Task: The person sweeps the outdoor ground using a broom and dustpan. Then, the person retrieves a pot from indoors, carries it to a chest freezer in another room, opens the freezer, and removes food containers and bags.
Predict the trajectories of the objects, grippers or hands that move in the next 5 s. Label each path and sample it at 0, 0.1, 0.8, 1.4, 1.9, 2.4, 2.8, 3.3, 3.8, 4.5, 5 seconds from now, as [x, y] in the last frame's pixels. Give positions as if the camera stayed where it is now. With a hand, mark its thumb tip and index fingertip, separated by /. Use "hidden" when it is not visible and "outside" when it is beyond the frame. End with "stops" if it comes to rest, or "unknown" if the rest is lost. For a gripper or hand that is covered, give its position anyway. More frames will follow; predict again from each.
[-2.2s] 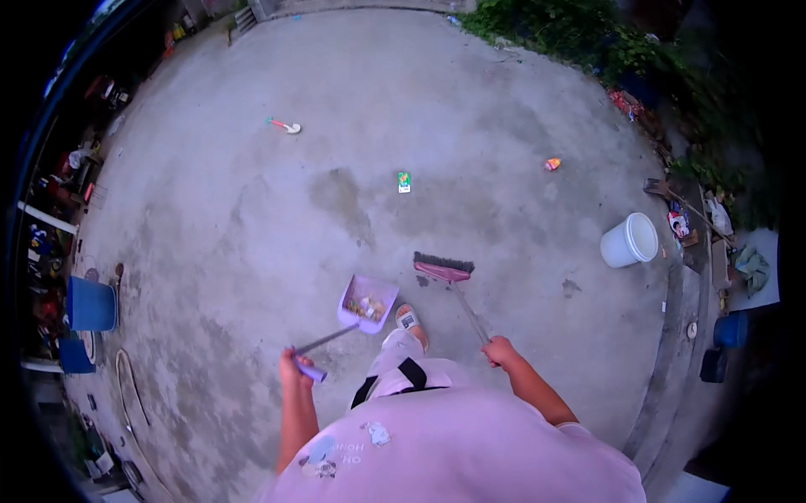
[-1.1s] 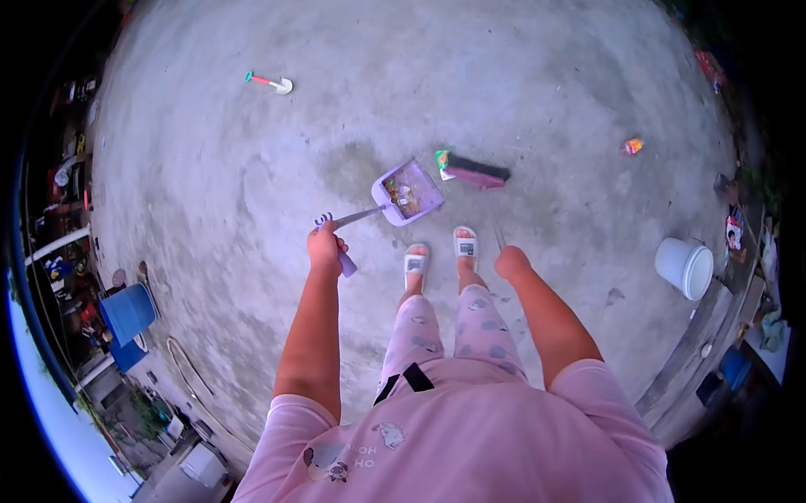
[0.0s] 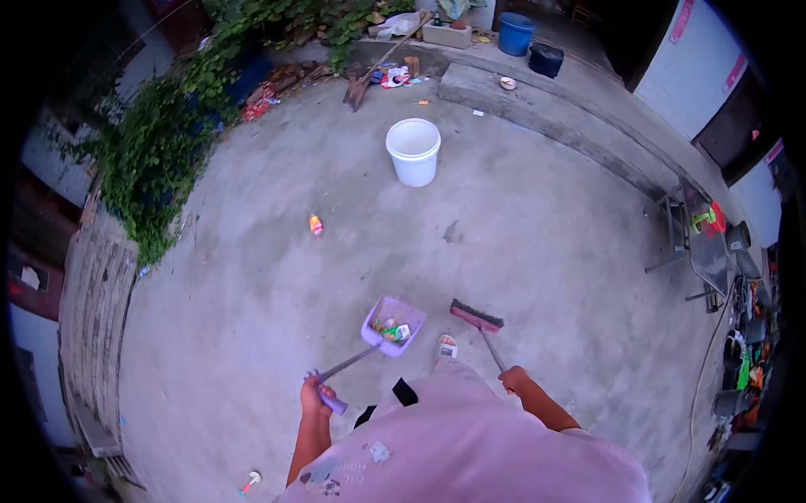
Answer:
purple long-handled dustpan: [393, 326] [421, 291] [538, 110] [559, 4] outside outside outside outside outside outside outside
pink broom with metal handle: [476, 317] [496, 307] [550, 241] [574, 180] [608, 103] [629, 95] [642, 65] [623, 30] [611, 8] outside [614, 2]
small green and white carton: [395, 333] [414, 304] [519, 158] [534, 23] outside hidden hidden hidden hidden hidden hidden
left hand: [315, 377]/[316, 381] [336, 330]/[337, 334] [463, 94]/[460, 98] outside [551, 15]/[549, 4] [564, 3]/outside outside outside outside outside outside
right hand: [499, 375]/[503, 380] [518, 361]/[523, 370] [558, 288]/[560, 294] [576, 216]/[577, 221] [617, 133]/[617, 136] [627, 103]/[629, 104] [637, 67]/[639, 66] [637, 40]/[639, 41] [629, 21]/[631, 21] [618, 4]/[619, 4] [621, 7]/[623, 8]

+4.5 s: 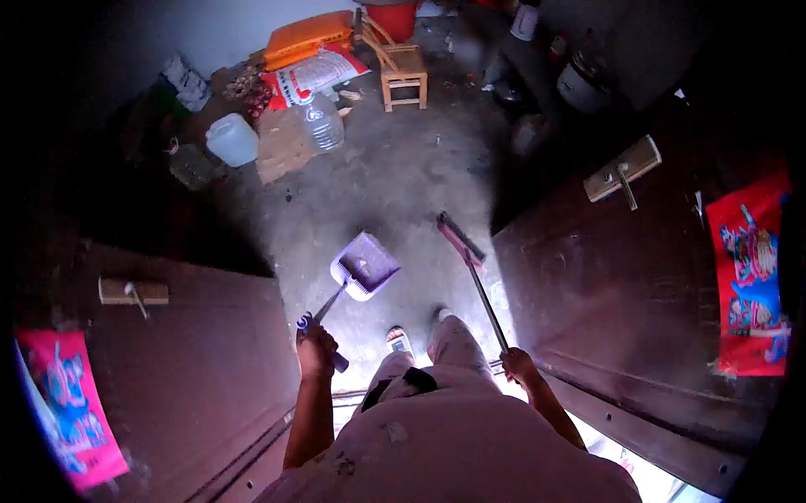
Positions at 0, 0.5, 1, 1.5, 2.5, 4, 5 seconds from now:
purple long-handled dustpan: [365, 267] [438, 96] [417, 57] [430, 43] [451, 26] [446, 27] [445, 32]
pink broom with metal handle: [461, 240] [489, 130] [463, 89] [464, 41] [477, 45] [469, 50] [443, 59]
crumpled white tissue: hidden [486, 69] [486, 69] [486, 69] [486, 69] [470, 88] [464, 111]
left hand: [319, 322]/[314, 324] [378, 119]/[377, 123] [381, 71]/[378, 74] [399, 49]/[401, 52] [454, 32]/[450, 34] [449, 31]/[445, 34] [443, 38]/[442, 40]
right hand: [500, 354]/[503, 359] [521, 194]/[526, 199] [504, 144]/[508, 147] [494, 75]/[499, 78] [482, 62]/[485, 63] [491, 72]/[491, 75] [495, 84]/[496, 89]

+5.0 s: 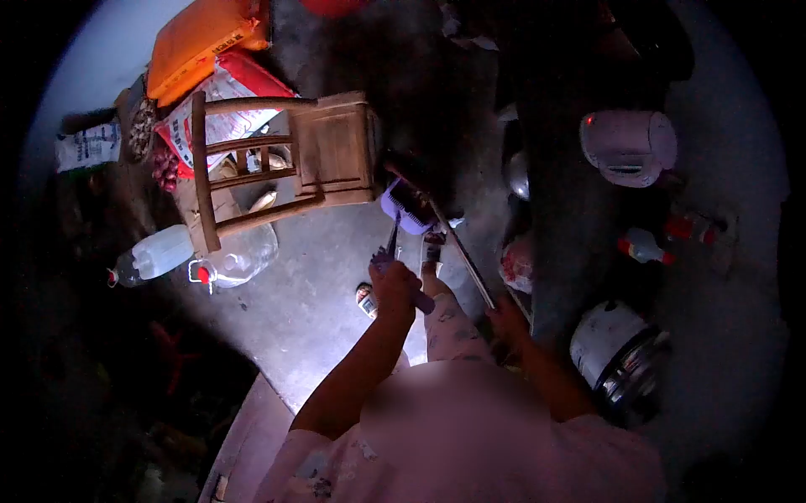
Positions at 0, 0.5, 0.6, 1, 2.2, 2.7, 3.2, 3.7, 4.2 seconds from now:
purple long-handled dustpan: [409, 205] [388, 223] [385, 222] [380, 223] [364, 220] [362, 218] [360, 223] [363, 236] [348, 268]
pink broom with metal handle: [413, 180] [445, 164] [442, 154] [439, 157] [456, 110] [421, 142] [433, 141] [439, 147] [439, 206]
left hand: [397, 256]/[395, 261] [343, 324]/[335, 313] [338, 325]/[330, 315] [339, 324]/[327, 312] [334, 317]/[324, 301] [330, 308]/[318, 293] [325, 299]/[316, 288] [325, 298]/[321, 296] [325, 300]/[323, 297]
right hand: [491, 302]/[491, 299] [467, 262]/[467, 272] [457, 247]/[460, 253] [453, 263]/[454, 269] [477, 189]/[483, 188] [496, 262]/[497, 259] [471, 204]/[473, 203] [485, 225]/[489, 224] [496, 315]/[496, 323]

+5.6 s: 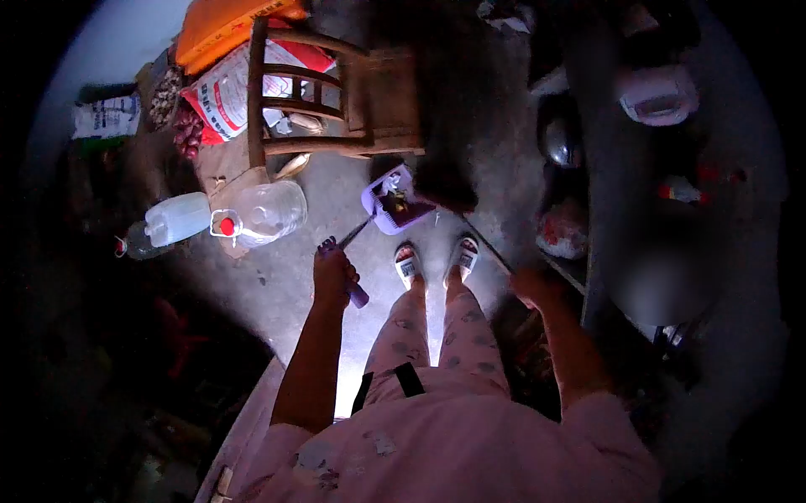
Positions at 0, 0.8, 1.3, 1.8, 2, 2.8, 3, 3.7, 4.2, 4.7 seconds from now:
purple long-handled dustpan: [397, 200] [345, 281] [312, 378] [312, 435] [319, 448] outside outside outside outside outside
pink broom with metal handle: [443, 195] [431, 188] [364, 226] [319, 273] [318, 283] [323, 358] [326, 372] [331, 385] [336, 417] [338, 428]
crumpled white tissue: [392, 184] hidden hidden [333, 400] [339, 419] outside outside outside hidden hidden
left hand: [342, 248]/[337, 249] [343, 327]/[342, 335] [332, 416]/[337, 419] [356, 467]/[359, 469] [371, 478]/[374, 479] outside outside outside outside outside
right hand: [520, 290]/[517, 283] [512, 302]/[505, 291] [452, 279]/[449, 272] [334, 363]/[340, 359] [313, 370]/[316, 368] [304, 441]/[301, 440] [313, 455]/[310, 455] [316, 464]/[311, 457] [322, 485]/[321, 486] [311, 498]/[315, 500]

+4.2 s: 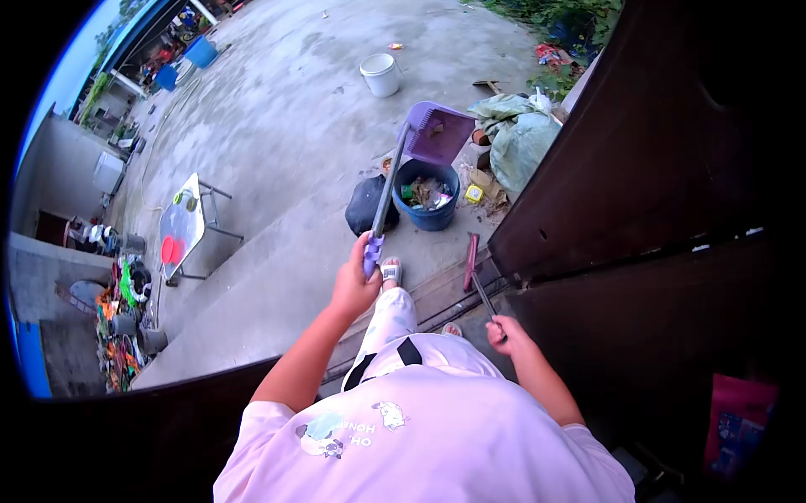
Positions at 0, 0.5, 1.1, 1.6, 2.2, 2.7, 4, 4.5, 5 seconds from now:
purple long-handled dustpan: [437, 133] [433, 73] [443, 52] [478, 81] [445, 98] [425, 128] hidden hidden hidden
pink broom with metal handle: [471, 262] [464, 235] [473, 229] [473, 229] [473, 229] [473, 229] hidden hidden hidden
left hand: [376, 268]/[371, 232] [368, 136]/[367, 116] [423, 88]/[419, 86] [457, 111]/[462, 123] [344, 149]/[353, 154] [262, 194]/[281, 195] [322, 466]/[318, 457] outside outside
right hand: [492, 315]/[492, 321] [503, 175]/[493, 172] [414, 96]/[429, 93] [481, 116]/[488, 108] [478, 127]/[477, 125] [476, 166]/[481, 153] [308, 355]/[310, 358] [355, 486]/[356, 485] outside

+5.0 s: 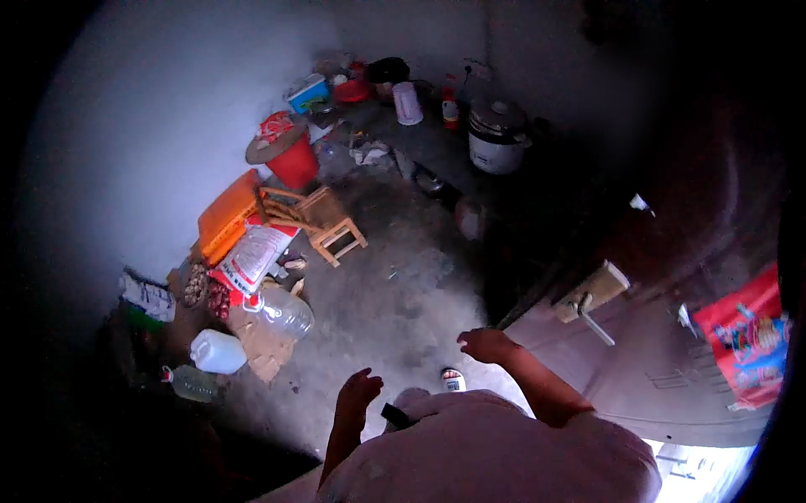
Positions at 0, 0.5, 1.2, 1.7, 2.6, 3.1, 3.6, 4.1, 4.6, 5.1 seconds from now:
steel steamer with lid: [499, 119] [499, 119] [499, 119] [494, 118] [539, 205] [526, 200] [522, 195] [522, 195] hidden hidden
black inner cooker pot: hidden hidden hidden hidden [496, 137] [495, 149] [500, 125] [475, 208] [461, 362] outside
left hand: [364, 378]/[369, 370] [340, 287]/[342, 282] [394, 164]/[398, 168] [440, 131]/[441, 137] [474, 122]/[474, 120] [477, 127]/[478, 125] [478, 114]/[481, 111] [474, 180]/[488, 176] [486, 331]/[500, 337] [519, 485]/[528, 486]
right hand: [464, 348]/[462, 339] [444, 255]/[445, 254] [523, 164]/[530, 164] [517, 141]/[519, 145] [518, 217]/[524, 224] [513, 203]/[518, 206] [508, 133]/[520, 145] [463, 236]/[466, 243] [417, 383]/[418, 385] outside

